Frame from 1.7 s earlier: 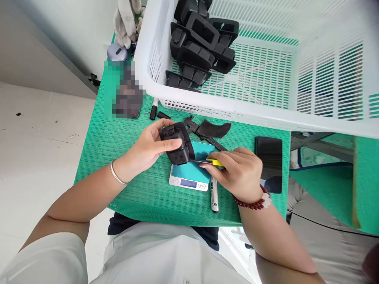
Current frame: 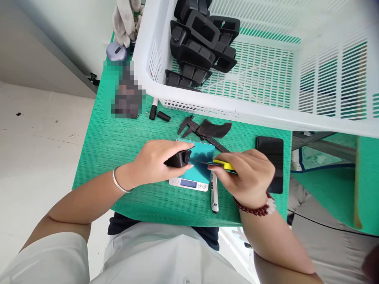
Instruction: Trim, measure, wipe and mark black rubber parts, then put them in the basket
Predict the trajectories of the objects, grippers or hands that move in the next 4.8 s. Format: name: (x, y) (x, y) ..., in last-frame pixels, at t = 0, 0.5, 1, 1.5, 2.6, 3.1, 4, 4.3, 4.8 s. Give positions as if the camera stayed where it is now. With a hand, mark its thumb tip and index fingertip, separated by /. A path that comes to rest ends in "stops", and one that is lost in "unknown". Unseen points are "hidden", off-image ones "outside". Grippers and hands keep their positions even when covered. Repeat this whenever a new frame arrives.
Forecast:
black rubber part: (179, 159) (178, 161) (178, 160) (180, 163) (178, 162) (183, 163) (186, 166) stops
yellow utility knife: (225, 165) (223, 161) (219, 161) (216, 163) (217, 161) (223, 164) (221, 170) stops
left hand: (192, 165)/(193, 149) (190, 166)/(192, 152) (188, 163)/(191, 152) (188, 166)/(191, 154) (189, 166)/(190, 155) (197, 182)/(198, 156) (198, 185)/(198, 158) (202, 188)/(198, 161) (202, 188)/(199, 160)
right hand: (209, 163)/(216, 161) (206, 158)/(215, 159) (205, 157)/(212, 158) (202, 160)/(208, 159) (203, 159)/(210, 160) (205, 162)/(210, 163) (203, 167)/(208, 166) (205, 165)/(209, 165) (202, 169)/(207, 168)

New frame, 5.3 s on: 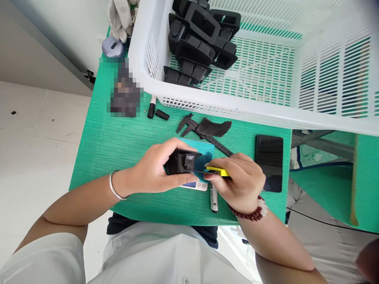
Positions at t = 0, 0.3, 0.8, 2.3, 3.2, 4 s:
black rubber part: (180, 162) (180, 162) (180, 160) (178, 138) (181, 147) (184, 149)
yellow utility knife: (221, 171) (218, 171) (218, 170) (221, 163) (233, 160) (239, 161)
left hand: (201, 185)/(197, 157) (201, 182)/(194, 153) (198, 180)/(195, 152) (170, 136)/(177, 132) (189, 165)/(185, 145) (191, 171)/(182, 150)
right hand: (202, 172)/(206, 168) (204, 170)/(208, 165) (203, 169)/(211, 164) (201, 162)/(212, 160) (214, 157)/(219, 156) (218, 159)/(219, 156)

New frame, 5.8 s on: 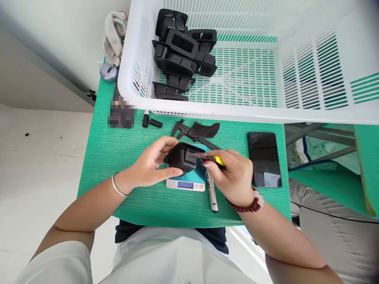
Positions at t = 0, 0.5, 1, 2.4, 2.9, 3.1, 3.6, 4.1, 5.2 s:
black rubber part: (183, 157) (184, 160) (182, 155) (158, 140) (152, 134) (153, 136) (164, 142) (167, 145) (161, 142)
yellow utility knife: (219, 161) (221, 160) (215, 166) (245, 144) stops
black caliper: (195, 136) (195, 136) (195, 136) (197, 135) (202, 132) (201, 138) (198, 155) (195, 156) (190, 157)
left hand: (180, 173)/(179, 148) (182, 176)/(180, 151) (182, 171)/(181, 147) (151, 124)/(171, 131) (143, 122)/(157, 120) (136, 118)/(158, 122) (154, 135)/(167, 124) (154, 139)/(173, 128) (167, 144)/(170, 134)
right hand: (201, 160)/(204, 157) (203, 160)/(204, 157) (199, 161)/(205, 160) (211, 144)/(211, 144) (221, 140)/(217, 139) (211, 148)/(215, 141) (207, 166)/(214, 153) (200, 161)/(213, 155) (195, 162)/(201, 151)

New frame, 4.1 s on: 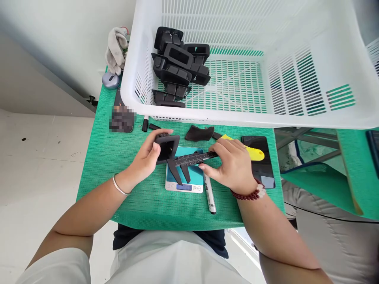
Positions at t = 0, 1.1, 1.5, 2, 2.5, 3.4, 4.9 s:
black rubber part: (166, 148) (161, 145) (162, 142) (169, 146) (170, 150) (175, 151) (173, 148)
black caliper: (193, 159) (188, 159) (188, 155) (187, 157) (187, 161) (205, 140) (207, 142)
left hand: (154, 142)/(171, 132) (167, 147)/(169, 138) (154, 138)/(161, 134) (146, 144)/(166, 140) (151, 137)/(169, 142) (168, 170)/(170, 130) (173, 172)/(169, 131)
right hand: (197, 163)/(210, 158) (193, 164)/(198, 154) (200, 162)/(210, 163) (202, 163)/(201, 151) (208, 164)/(201, 151) (204, 155)/(225, 140) (208, 154)/(229, 165)

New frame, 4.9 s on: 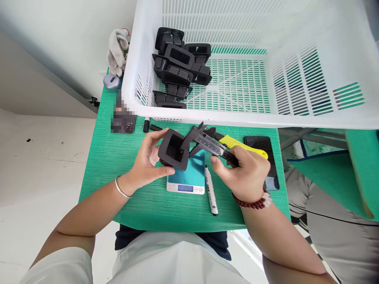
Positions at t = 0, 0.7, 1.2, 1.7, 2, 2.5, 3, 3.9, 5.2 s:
black rubber part: (174, 150) (166, 143) (164, 151) (171, 153) (175, 155) (192, 168) (149, 146) (161, 145) (178, 159)
black caliper: (209, 144) (209, 145) (217, 141) (206, 155) (219, 144) (204, 151) (200, 144) (198, 143) (198, 143)
black wiping cloth: (209, 132) (209, 132) (209, 132) (209, 132) (209, 132) (209, 132) (209, 132) (207, 130) (191, 168)
left hand: (175, 174)/(170, 132) (139, 136)/(168, 134) (150, 130)/(163, 139) unknown
right hand: (209, 156)/(231, 167) (208, 157)/(229, 164) (217, 153)/(235, 168) (203, 164)/(236, 174) (217, 156)/(241, 172) (206, 160)/(233, 173) (205, 155)/(217, 155) (216, 140)/(212, 133) (192, 167)/(194, 167)

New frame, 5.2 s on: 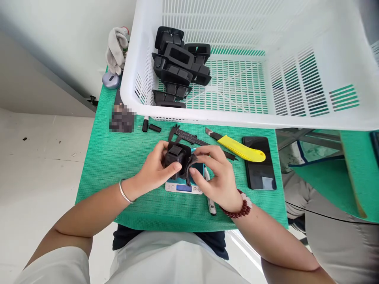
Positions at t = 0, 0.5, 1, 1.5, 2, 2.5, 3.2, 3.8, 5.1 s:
black wiping cloth: (190, 167) (201, 161) (189, 165) (196, 166) (190, 163) (196, 166) (188, 163) (213, 146) (192, 159)
left hand: (182, 165)/(175, 153) (192, 171)/(175, 158) (175, 155)/(170, 154) (190, 170)/(174, 160) (178, 155)/(171, 155) (190, 169)/(176, 160) (180, 157)/(172, 156) (180, 159)/(172, 157) (187, 167)/(174, 161)
right hand: (191, 166)/(192, 166) (206, 155)/(205, 160) (189, 161)/(189, 168) (191, 165)/(196, 175) (190, 161)/(191, 171) (191, 166)/(199, 176) (187, 164)/(190, 170) (216, 146)/(215, 159) (189, 161)/(196, 172)

